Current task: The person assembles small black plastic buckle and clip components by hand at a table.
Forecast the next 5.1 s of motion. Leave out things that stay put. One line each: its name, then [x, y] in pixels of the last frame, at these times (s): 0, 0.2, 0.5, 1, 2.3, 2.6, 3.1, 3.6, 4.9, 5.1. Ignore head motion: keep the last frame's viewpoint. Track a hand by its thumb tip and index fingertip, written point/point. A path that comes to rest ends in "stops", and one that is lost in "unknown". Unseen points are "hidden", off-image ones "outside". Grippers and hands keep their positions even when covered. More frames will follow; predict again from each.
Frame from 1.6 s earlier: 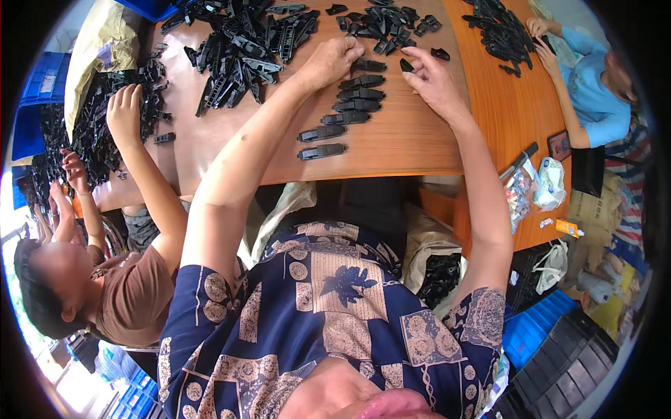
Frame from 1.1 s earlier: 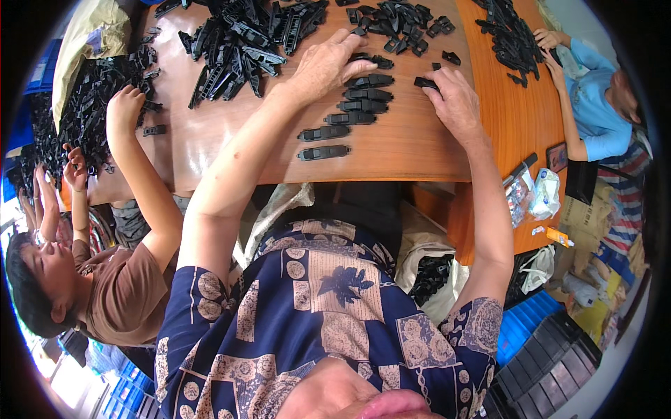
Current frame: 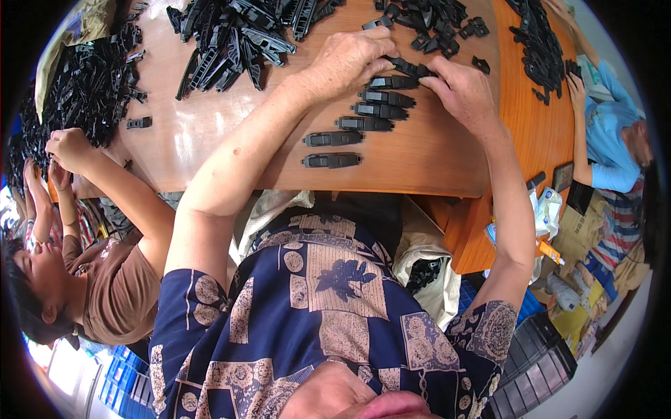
black plastic buckle: [380, 111] [380, 111] [380, 111] [280, 162] hidden hidden hidden hidden hidden hidden
black plastic buckle: [387, 98] [387, 98] [387, 98] [279, 148] hidden hidden hidden hidden hidden hidden
black plastic buckle: [393, 82] [393, 82] [384, 88] [261, 145] hidden hidden hidden hidden hidden hidden
black plastic buckle: [403, 66] [402, 62] [396, 63] [279, 123] hidden hidden hidden hidden hidden hidden
pile of long black buckle bodies: [239, 37] [239, 37] [239, 37] [239, 37] [245, 3] [247, 13] [270, 64] [268, 91] stops
pile of small black clip caps: [430, 21] [430, 21] [430, 21] [430, 21] [421, 19] [398, 16] [387, 55] stops
left hand: [388, 67]/[393, 55] [387, 62]/[393, 49] [359, 147]/[363, 97] [283, 196]/[279, 176] [232, 54]/[207, 27] [244, 46]/[227, 24] [268, 79]/[251, 52] [315, 119]/[333, 106] [312, 156]/[307, 144] [307, 150]/[307, 138]
right hand: [421, 79]/[433, 74] [411, 69]/[423, 63] [403, 71]/[404, 52] [285, 132]/[287, 114] [453, 5]/outside [404, 5]/outside [403, 43]/[405, 21] [375, 78]/[360, 63] [337, 156]/[350, 147] [333, 153]/[345, 143]

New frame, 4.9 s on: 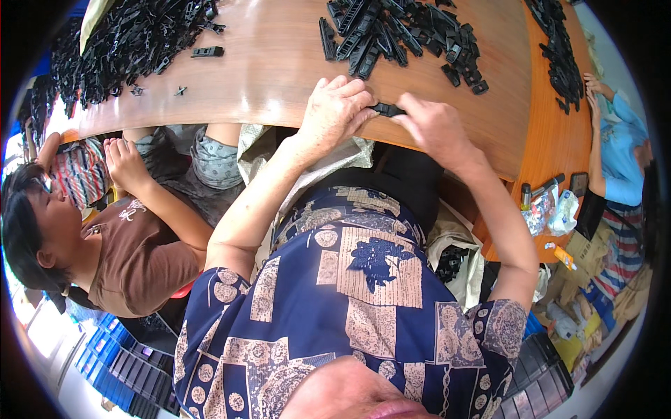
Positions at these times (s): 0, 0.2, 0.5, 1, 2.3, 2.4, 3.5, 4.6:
small black clip cap: [451, 74] [451, 74] [451, 74] [448, 71] [445, 97] [445, 97] [402, 93] hidden
left hand: [373, 116]/[370, 104] [369, 110]/[370, 99] [341, 57]/[354, 44] [365, 42]/[384, 27] [365, 97]/[367, 82] [366, 97]/[367, 83] [375, 95]/[375, 82] [382, 79]/[384, 64]
right hand: [397, 119]/[409, 112] [393, 115]/[405, 108] [451, 81]/[456, 73] [449, 76]/[452, 65] [439, 99]/[442, 90] [441, 101]/[445, 89] [396, 97]/[408, 94] [456, 102]/[461, 93]

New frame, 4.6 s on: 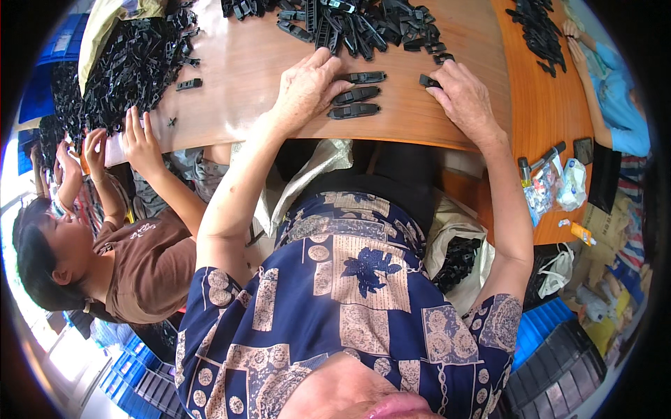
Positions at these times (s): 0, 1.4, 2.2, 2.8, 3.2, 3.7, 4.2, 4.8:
small black clip cap: [429, 81] [381, 75] hidden hidden hidden hidden hidden hidden
black plastic buckle: hidden hidden hidden hidden hidden [336, 85] [357, 110] [358, 111]
small black clip cap: hidden hidden hidden hidden hidden [442, 54] [417, 93] [380, 113]
left hand: [348, 80]/[348, 65] [366, 107]/[361, 67] [330, 68]/[312, 43] [358, 43]/[329, 18] [341, 47]/[328, 22] [322, 99]/[329, 81] [346, 119]/[353, 103] [346, 121]/[345, 107]
right hand: [430, 88]/[433, 77] [385, 79]/[384, 69] [367, 108]/[367, 105] [435, 87]/[436, 84] [447, 85]/[448, 82] [445, 60]/[442, 50] [415, 98]/[417, 90] [383, 120]/[388, 109]

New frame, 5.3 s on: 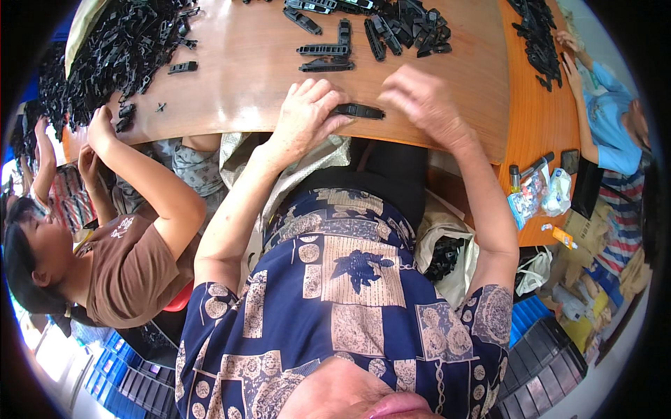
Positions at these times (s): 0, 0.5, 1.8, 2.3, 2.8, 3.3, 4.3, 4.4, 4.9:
black plastic buckle: [326, 66] [341, 75] [355, 94] [364, 94] [372, 91] [377, 92] [375, 102] stops
small black clip cap: hidden [427, 65] [449, 85] [437, 86] [441, 82] [398, 98] hidden hidden hidden
black plastic buckle: [322, 50] [322, 50] [322, 50] [322, 50] [322, 50] [322, 50] [332, 55] [337, 56] [358, 71]
left hand: [341, 117]/[342, 98] [316, 83]/[317, 70] [334, 96]/[338, 81] [341, 96]/[347, 81] [353, 95]/[355, 81] [354, 99]/[359, 84] [315, 62]/[312, 51] [317, 71]/[315, 61] [335, 82]/[342, 72]
right hand: [387, 98]/[386, 87] [432, 70]/[428, 62] [453, 86]/[455, 67] [444, 91]/[439, 80] [439, 88]/[442, 80] [397, 106]/[402, 96] [427, 40]/[415, 32] [425, 39]/[413, 31] [422, 50]/[421, 42]

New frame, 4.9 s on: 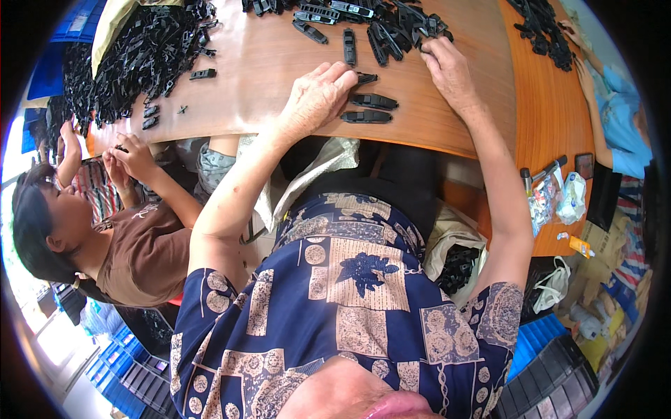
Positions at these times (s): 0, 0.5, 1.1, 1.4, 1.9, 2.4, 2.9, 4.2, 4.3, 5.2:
black plastic buckle: [361, 79] [385, 86] [384, 86] [382, 86] [394, 97] stops
small black clip cap: [426, 47] [445, 84] [421, 92] [408, 101] hidden hidden hidden hidden hidden hidden
black plastic buckle: [349, 47] [349, 47] [349, 47] [349, 47] [349, 47] [383, 75] [385, 81] [403, 89] stops
small black clip cap: hidden hidden hidden hidden [441, 57] [437, 75] [447, 82] hidden hidden hidden
black plastic buckle: hidden hidden hidden hidden hidden hidden [378, 54] [383, 57] [386, 62] [411, 75]
small black clip cap: hidden hidden hidden hidden hidden hidden hidden [431, 45] [433, 48] [433, 80]
left hand: [343, 91]/[348, 81] [359, 101]/[373, 92] [368, 97]/[368, 85] [370, 100]/[369, 88] [343, 69]/[357, 55] [379, 81]/[384, 69] [367, 84]/[369, 70] [370, 54]/[374, 41] [372, 63]/[378, 53] [398, 79]/[398, 67]
right hand: [425, 58]/[424, 49] [441, 86]/[446, 78] [423, 98]/[426, 89] [413, 107]/[420, 99] [442, 70]/[436, 61] [443, 81]/[436, 69] [443, 81]/[442, 74] [426, 46]/[434, 41] [432, 52]/[435, 45] [434, 84]/[439, 78]

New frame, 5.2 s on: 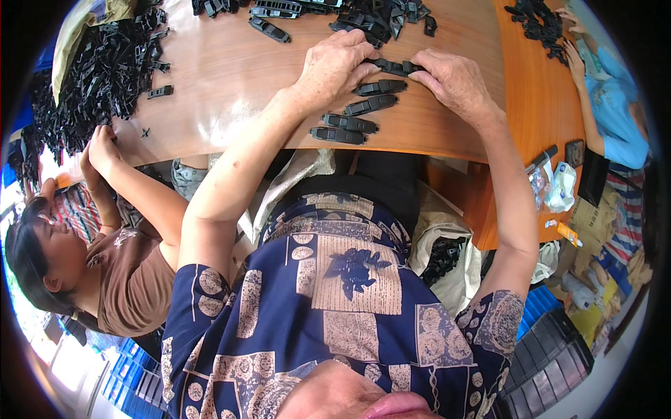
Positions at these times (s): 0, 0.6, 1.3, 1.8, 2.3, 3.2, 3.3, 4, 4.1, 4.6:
small black clip cap: [413, 68] [397, 65] hidden hidden hidden hidden hidden hidden hidden hidden
black plastic buckle: hidden hidden [367, 38] [393, 38] [394, 50] [391, 54] [387, 55] hidden hidden hidden
small black clip cap: hidden hidden [414, 13] [436, 42] [418, 51] hidden hidden hidden hidden hidden
left hand: [374, 69]/[373, 55] [372, 68]/[373, 55] [356, 41]/[354, 26] [383, 38]/[386, 26] [377, 48]/[378, 33] [369, 129]/[371, 85] [365, 140]/[371, 97] [258, 171]/[251, 160] [256, 143]/[252, 133] [309, 2]/outside
right hand: [414, 72]/[420, 65] [397, 69]/[406, 61] [413, 17]/[415, 4] [434, 46]/[440, 35] [420, 56]/[424, 49] [404, 63]/[406, 56] [399, 68]/[402, 60] [279, 156]/[276, 147] [290, 145]/[289, 137] [411, 35]/[414, 19]

